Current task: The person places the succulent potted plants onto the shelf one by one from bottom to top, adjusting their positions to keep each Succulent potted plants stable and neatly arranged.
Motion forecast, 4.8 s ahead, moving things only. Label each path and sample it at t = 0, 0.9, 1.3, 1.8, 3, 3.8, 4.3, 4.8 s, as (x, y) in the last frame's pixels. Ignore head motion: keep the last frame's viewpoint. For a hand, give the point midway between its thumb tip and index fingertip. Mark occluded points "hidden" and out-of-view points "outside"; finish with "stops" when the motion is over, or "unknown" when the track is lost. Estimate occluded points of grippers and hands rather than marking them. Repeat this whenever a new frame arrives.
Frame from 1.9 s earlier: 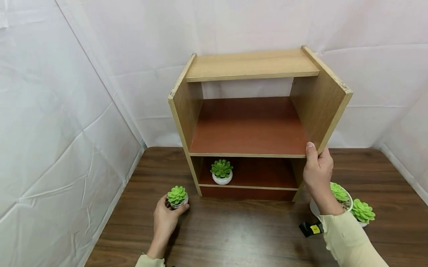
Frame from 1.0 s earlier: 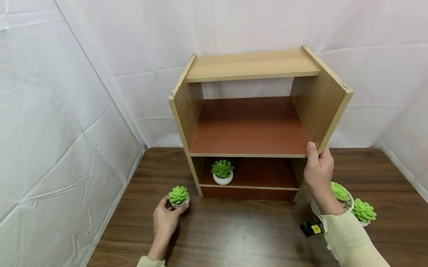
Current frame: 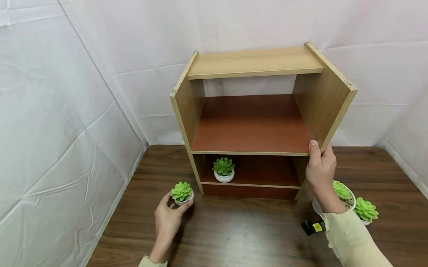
small green succulent in white pot: (182, 194) (188, 195) (192, 194) (198, 194) (207, 195) (216, 196) (223, 197) (231, 196)
left hand: (186, 193) (192, 194) (196, 194) (203, 194) (211, 194) (220, 197) (227, 198) (234, 196)

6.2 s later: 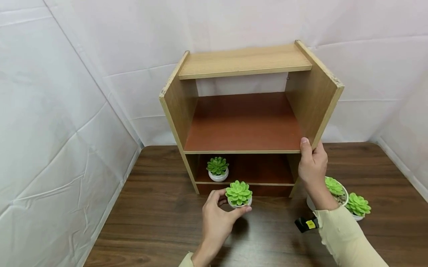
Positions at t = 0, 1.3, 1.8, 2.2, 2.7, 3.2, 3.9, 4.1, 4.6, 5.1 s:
small green succulent in white pot: (239, 195) (246, 190) (249, 190) (250, 189) (253, 188) (254, 185) (255, 182) (257, 182) (258, 180) (258, 177)
left hand: (243, 196) (250, 191) (253, 191) (253, 189) (256, 189) (257, 186) (258, 182) (259, 182) (260, 181) (260, 178)

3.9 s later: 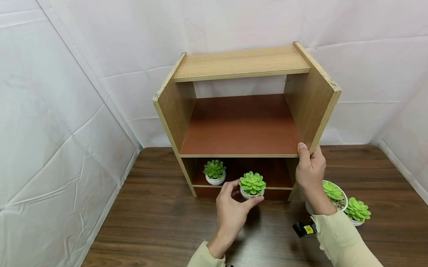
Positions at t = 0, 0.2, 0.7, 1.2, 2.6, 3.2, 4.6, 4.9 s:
small green succulent in white pot: (252, 185) (254, 185) (255, 184) (256, 181) (258, 176) (259, 173) (262, 171) (263, 170)
left hand: (255, 186) (256, 186) (257, 185) (258, 182) (259, 177) (260, 175) (263, 171) (263, 171)

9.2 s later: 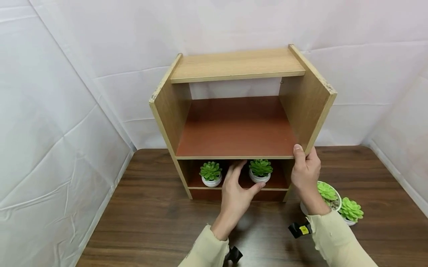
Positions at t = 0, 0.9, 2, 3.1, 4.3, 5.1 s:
left hand: (256, 169) (245, 172) (182, 153) (185, 136) (183, 145) (183, 145)

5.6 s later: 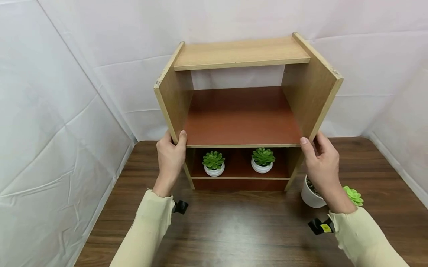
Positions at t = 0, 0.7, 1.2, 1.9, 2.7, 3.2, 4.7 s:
right hand: (302, 132) (321, 141) (327, 151) (343, 164) (355, 177) (357, 186) (349, 198)

